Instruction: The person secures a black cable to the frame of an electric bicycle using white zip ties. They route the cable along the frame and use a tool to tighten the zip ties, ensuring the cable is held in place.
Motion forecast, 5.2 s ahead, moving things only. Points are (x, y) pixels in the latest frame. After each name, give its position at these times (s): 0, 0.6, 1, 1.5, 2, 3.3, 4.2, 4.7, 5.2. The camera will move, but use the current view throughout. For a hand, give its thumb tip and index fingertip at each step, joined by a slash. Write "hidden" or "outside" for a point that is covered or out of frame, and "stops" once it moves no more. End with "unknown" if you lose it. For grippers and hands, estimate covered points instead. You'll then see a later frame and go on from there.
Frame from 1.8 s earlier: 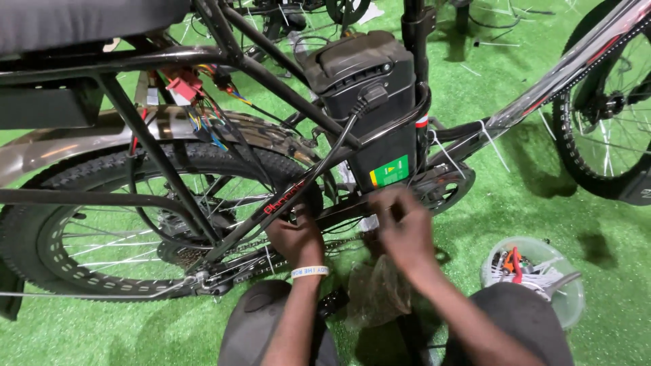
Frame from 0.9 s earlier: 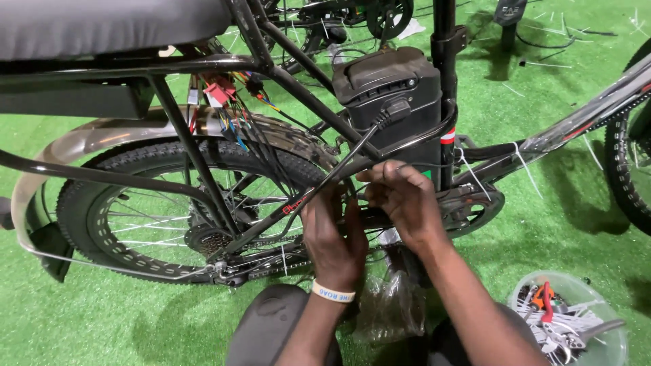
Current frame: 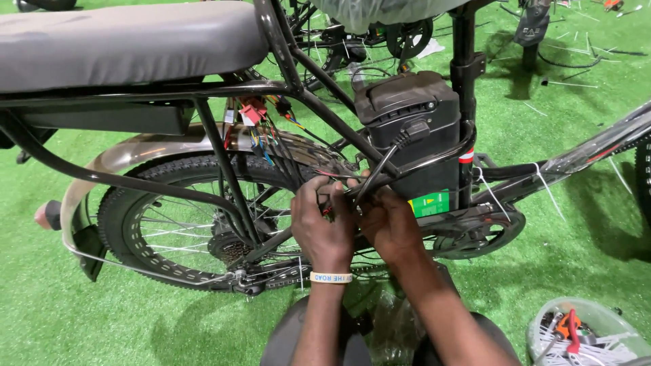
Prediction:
thin black cable with red connector: (348, 183) (372, 189) (374, 184) (381, 192) (381, 187) (389, 181) (384, 192) (368, 194) (364, 215)
left hand: (338, 183)/(328, 181) (354, 153)/(345, 144) (365, 149)/(367, 141) (359, 160)/(362, 149) (354, 156)/(339, 144) (343, 155)/(330, 146) (320, 165)/(315, 145) (312, 178)/(310, 165) (310, 179)/(307, 173)
right hand: (372, 193)/(364, 174) (387, 202)/(381, 194) (392, 205)/(391, 211) (405, 197)/(398, 195) (399, 199)/(409, 189) (423, 187)/(439, 187) (411, 201)/(425, 211) (415, 201)/(427, 206) (406, 202)/(418, 209)

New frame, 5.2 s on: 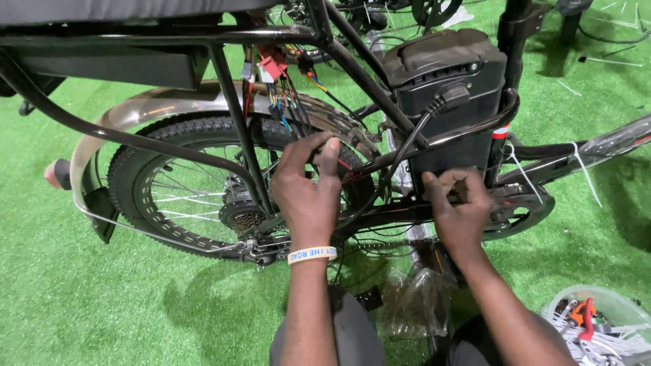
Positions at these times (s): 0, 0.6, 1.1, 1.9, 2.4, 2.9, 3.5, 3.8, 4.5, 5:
thin black cable with red connector: (384, 185) (377, 210) (385, 230) (415, 191) (448, 215) (433, 227) (430, 220) (429, 219) (444, 216) (438, 224)
left hand: (331, 142)/(328, 136) (352, 170)/(356, 171) (351, 168)/(358, 166) (385, 163)/(386, 160) (417, 202)/(417, 199) (418, 196)/(408, 209) (417, 197)/(406, 205) (418, 197)/(408, 199) (408, 195)/(402, 197) (407, 195)/(400, 187)
right hand: (429, 174)/(441, 182) (397, 213)/(390, 202) (387, 269)/(391, 259) (402, 208)/(406, 211) (611, 227)/(592, 237) (479, 249)/(471, 249) (491, 220)/(478, 216) (515, 220)/(501, 211) (526, 195)/(526, 183) (519, 192)/(522, 189)

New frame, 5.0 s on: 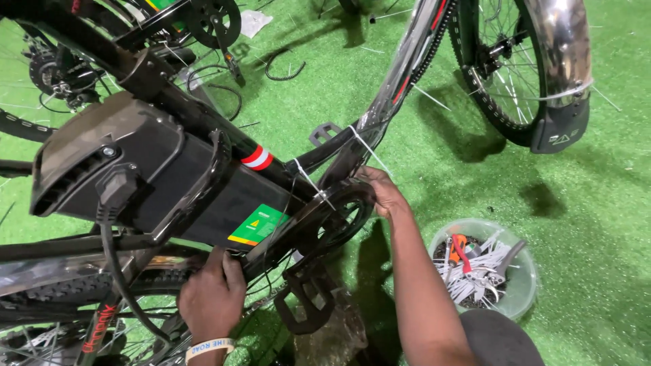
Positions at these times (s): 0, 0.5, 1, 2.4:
thin black cable with red connector: (264, 277) (272, 293) (307, 271) (298, 263)
left hand: (227, 258)/(226, 247) (227, 264)/(218, 257) (354, 127)/(343, 120) (398, 115)/(371, 138)
right hand: (354, 177)/(354, 174) (384, 142)/(397, 121) (373, 153)/(367, 159) (493, 227)/(494, 232)

